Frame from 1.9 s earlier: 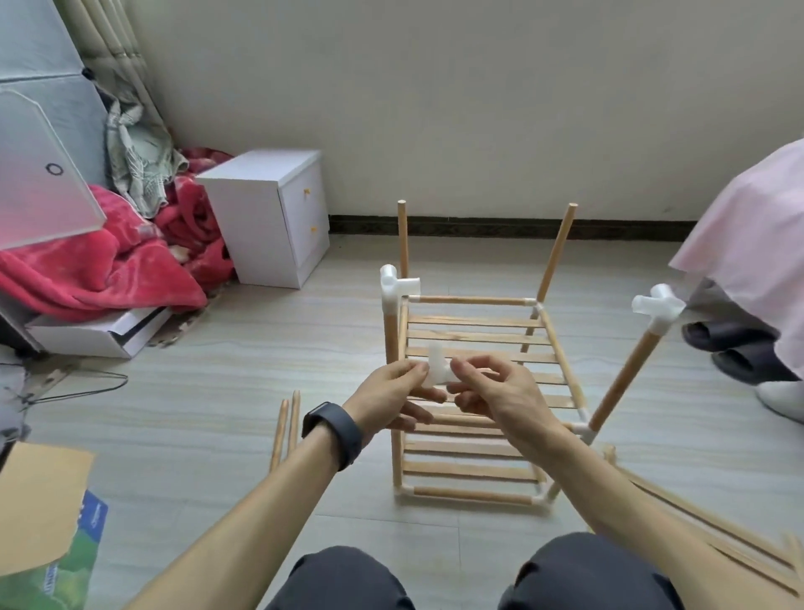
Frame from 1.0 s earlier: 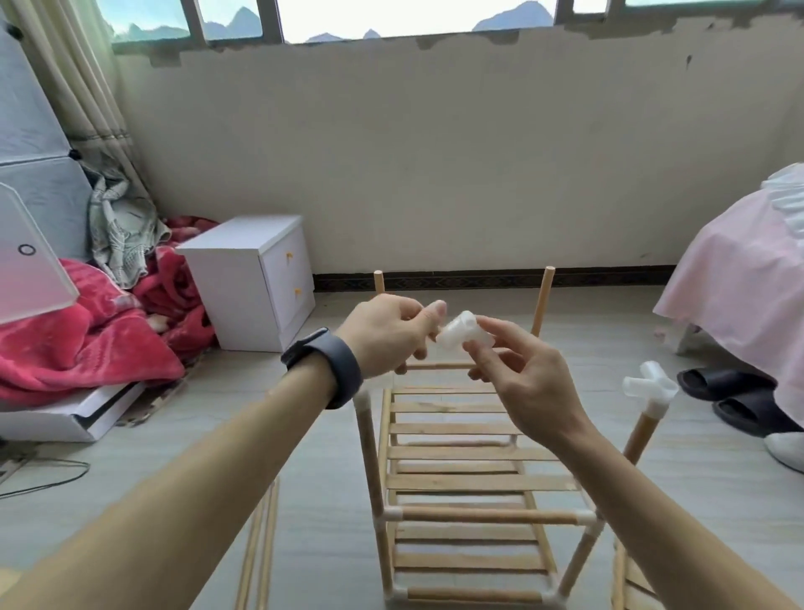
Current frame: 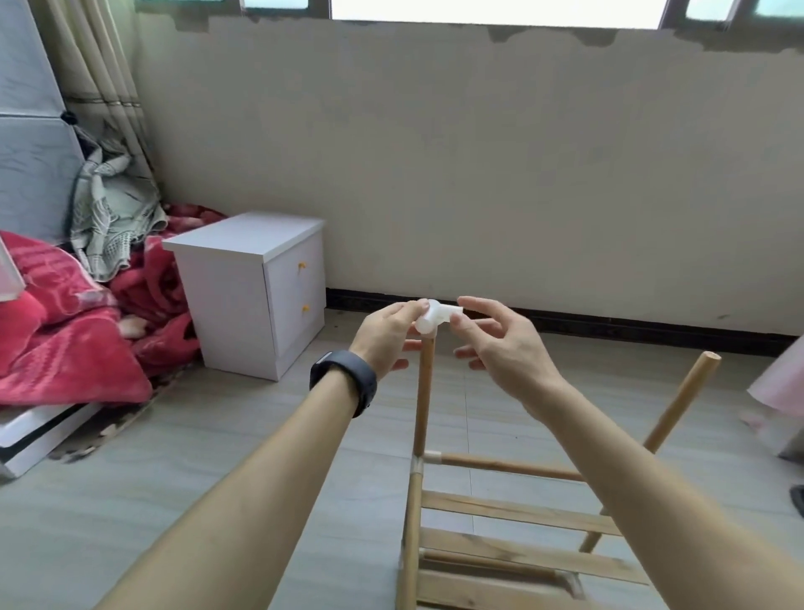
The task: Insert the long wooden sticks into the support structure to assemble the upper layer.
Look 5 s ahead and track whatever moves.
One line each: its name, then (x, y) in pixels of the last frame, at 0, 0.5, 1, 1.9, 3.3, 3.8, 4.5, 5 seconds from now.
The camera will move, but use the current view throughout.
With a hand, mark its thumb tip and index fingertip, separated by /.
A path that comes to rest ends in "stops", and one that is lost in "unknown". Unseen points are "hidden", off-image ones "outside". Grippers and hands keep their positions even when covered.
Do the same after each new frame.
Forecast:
white plastic corner connector: (435, 314) (444, 317) (452, 319) (438, 328) stops
white plastic corner connector: hidden hidden hidden hidden outside outside outside (791, 360)
left hand: (426, 301)/(438, 310) (420, 297)/(443, 312) (443, 302)/(454, 333) (424, 316)/(442, 364) outside outside outside (633, 546)/(596, 487)
right hand: (454, 309)/(454, 303) (432, 509)/(451, 469) (431, 513)/(450, 474) (434, 511)/(452, 474) outside outside outside (769, 355)/(759, 344)

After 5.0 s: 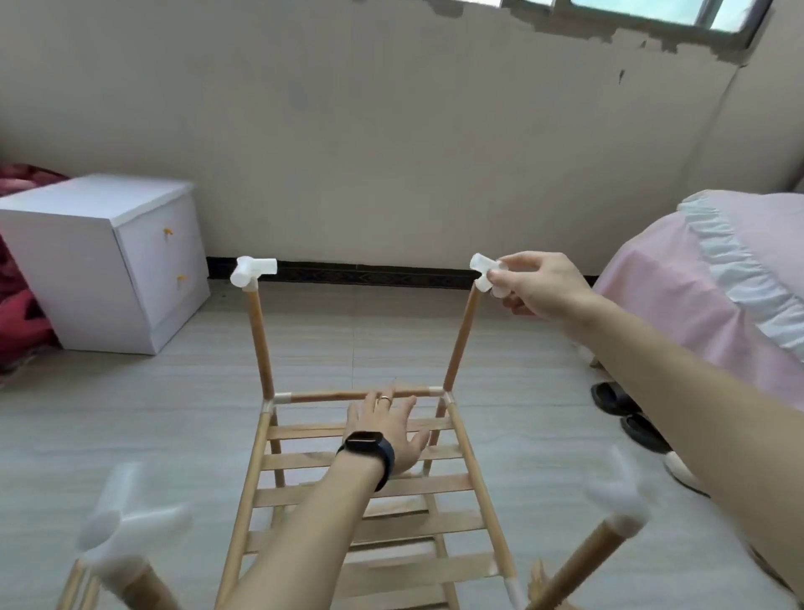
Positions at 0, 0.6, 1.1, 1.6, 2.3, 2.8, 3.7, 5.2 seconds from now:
long wooden stick: (92, 592) (92, 592) (92, 592) (92, 592) (92, 592) (92, 592) (92, 592) outside
wooden rack with white joints: (371, 484) (371, 484) (371, 484) (371, 484) (367, 525) (367, 545) (352, 524) (352, 524)
left hand: (427, 426)/(412, 391) (422, 450)/(411, 415) (423, 452)/(413, 416) (407, 454)/(402, 422) (181, 415)/(201, 409) (147, 477)/(112, 569) outside outside
right hand: (489, 272)/(491, 266) (480, 268)/(481, 272) (478, 279)/(477, 282) (530, 276)/(514, 305) (599, 471)/(594, 551) (597, 487)/(598, 560) outside outside/(230, 562)

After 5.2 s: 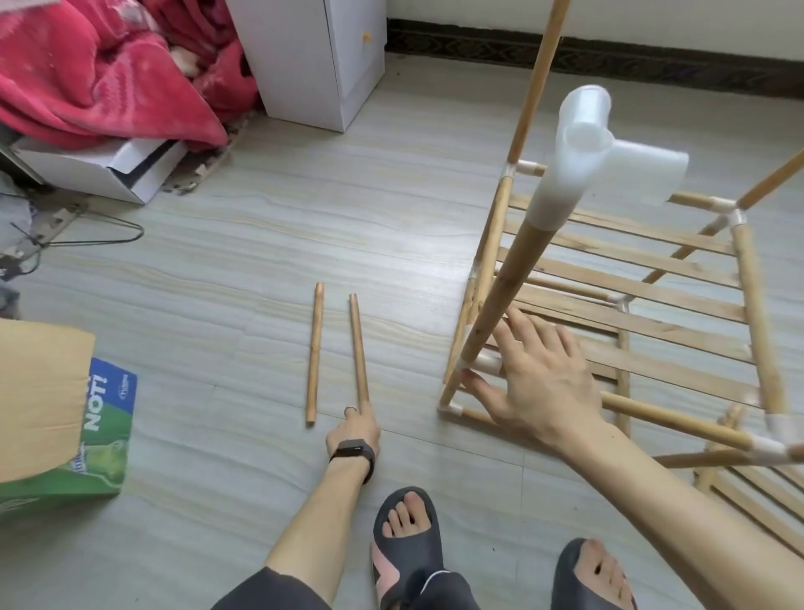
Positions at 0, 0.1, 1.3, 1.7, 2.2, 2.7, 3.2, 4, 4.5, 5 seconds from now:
long wooden stick: (359, 356) (361, 359) outside outside outside outside outside (784, 223) (754, 227) (702, 213)
left hand: (370, 425)/(362, 411) (369, 427)/(358, 411) (591, 69)/(599, 129) (563, 85)/(586, 141) (568, 83)/(597, 135) (592, 71)/(612, 128) (608, 57)/(619, 120) (550, 79)/(571, 136) outside outside
right hand: (463, 371)/(488, 311) (465, 371)/(489, 309) outside outside outside outside outside outside unknown

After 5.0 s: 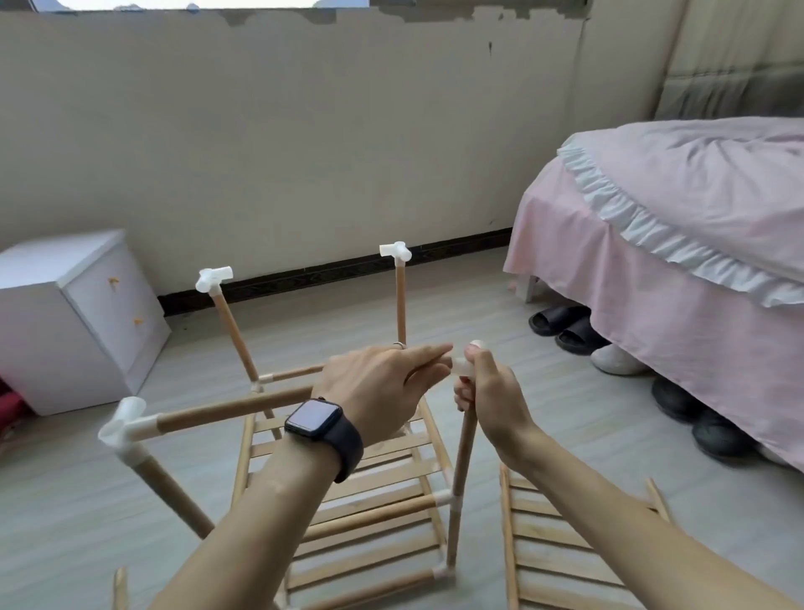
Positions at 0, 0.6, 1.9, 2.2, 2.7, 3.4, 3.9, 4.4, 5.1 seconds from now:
white plastic corner connector: (212, 279) (212, 279) (212, 279) (139, 300) (119, 354) (311, 419) (424, 387) (429, 333) (145, 420)
white plastic corner connector: (397, 252) (397, 252) (397, 252) (312, 241) (253, 249) (127, 327) (137, 366) (161, 412) (160, 411)
long wooden stick: (308, 395) (308, 399) (335, 383) (345, 344) (411, 320) (371, 258) (361, 254) (284, 255) (285, 257)
wooden rack with white joints: (352, 453) (352, 453) (343, 451) (325, 423) (304, 441) (332, 436) (342, 441) (326, 433) (328, 434)
left hand: (448, 359)/(451, 332) (449, 371)/(442, 355) (160, 402)/(177, 403) (215, 372)/(233, 391) (97, 340)/(41, 334) (271, 396)/(302, 416) (151, 345)/(115, 338) (153, 401)/(164, 413) (106, 490)/(141, 495)
right hand: (471, 342)/(460, 380) (455, 355)/(456, 387) (430, 354)/(439, 379) (400, 289)/(433, 299) (330, 394)/(348, 376) (418, 292)/(430, 294) (395, 395)/(396, 456) (428, 326)/(426, 355) (385, 451)/(406, 444)

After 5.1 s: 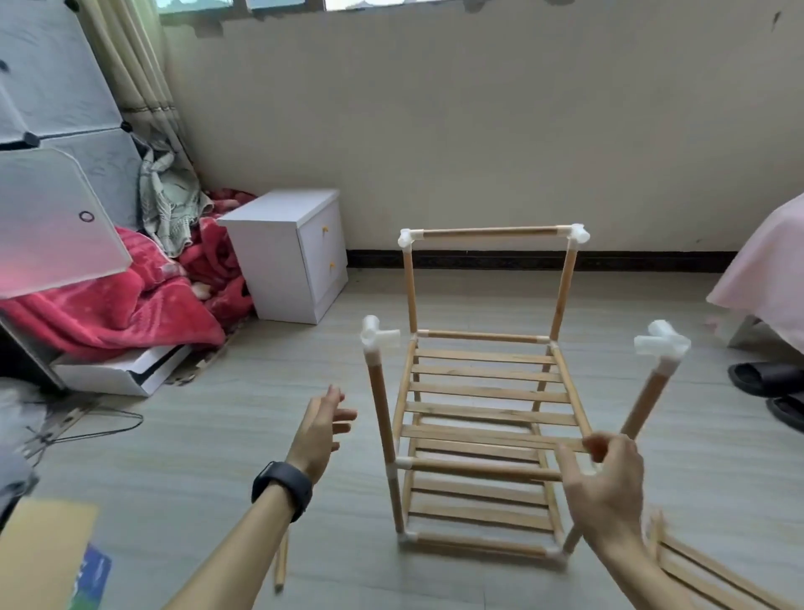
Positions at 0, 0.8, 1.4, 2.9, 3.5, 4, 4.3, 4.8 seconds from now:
long wooden stick: (281, 558) (282, 505) (300, 421) (527, 343) (524, 342) (506, 345) (499, 349) (516, 347)
left hand: (336, 382)/(348, 396) (295, 581)/(290, 562) (299, 480)/(299, 469) (377, 324)/(385, 335) (565, 328)/(542, 298) (624, 339)/(626, 317) (628, 345)/(625, 326) (503, 315)/(504, 286)
right hand: (555, 442)/(581, 445) (394, 489)/(403, 440) (393, 477)/(405, 433) (499, 331)/(496, 344) (743, 337)/(719, 389) (667, 329)/(658, 370) (658, 335)/(650, 374) (653, 332)/(641, 367)

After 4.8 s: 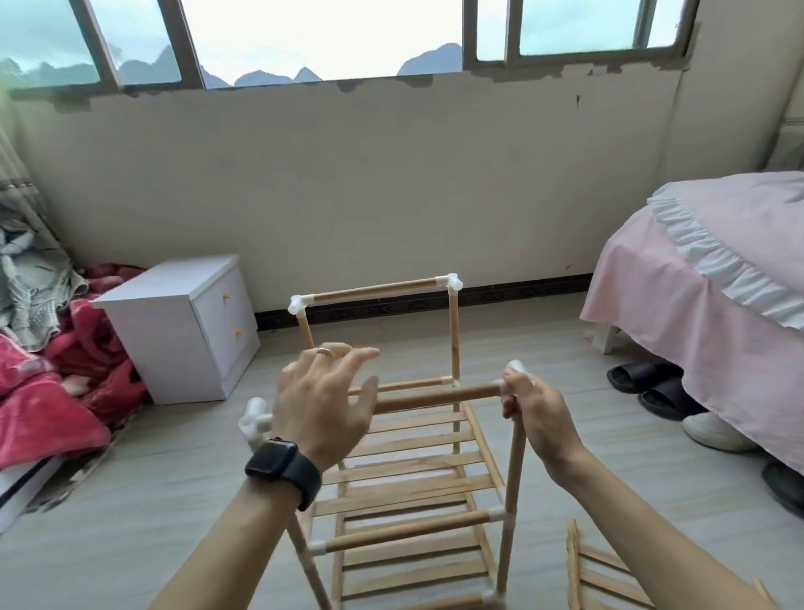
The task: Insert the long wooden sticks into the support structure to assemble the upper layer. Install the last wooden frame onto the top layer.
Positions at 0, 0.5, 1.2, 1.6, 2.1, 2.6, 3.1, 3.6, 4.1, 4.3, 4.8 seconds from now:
slatted wooden panel: (616, 579) (616, 579) (616, 579) (616, 579) outside outside (657, 385) (488, 270) (381, 263) (381, 259) (393, 250)
left hand: (375, 376)/(375, 346) (266, 405)/(275, 410) (259, 394)/(254, 384) (440, 544)/(461, 502) (468, 530)/(447, 483) (455, 549)/(447, 488) (590, 420)/(572, 415) (331, 254)/(360, 266) (204, 253)/(240, 258) (226, 245)/(256, 252) (243, 326)/(286, 350)
right hand: (507, 367)/(503, 400) (495, 371)/(503, 400) (501, 363)/(488, 390) (559, 505)/(559, 529) outside outside (556, 501)/(565, 501) (581, 358)/(648, 303) (555, 307)/(533, 352) (545, 290)/(525, 314) (512, 282)/(493, 304)

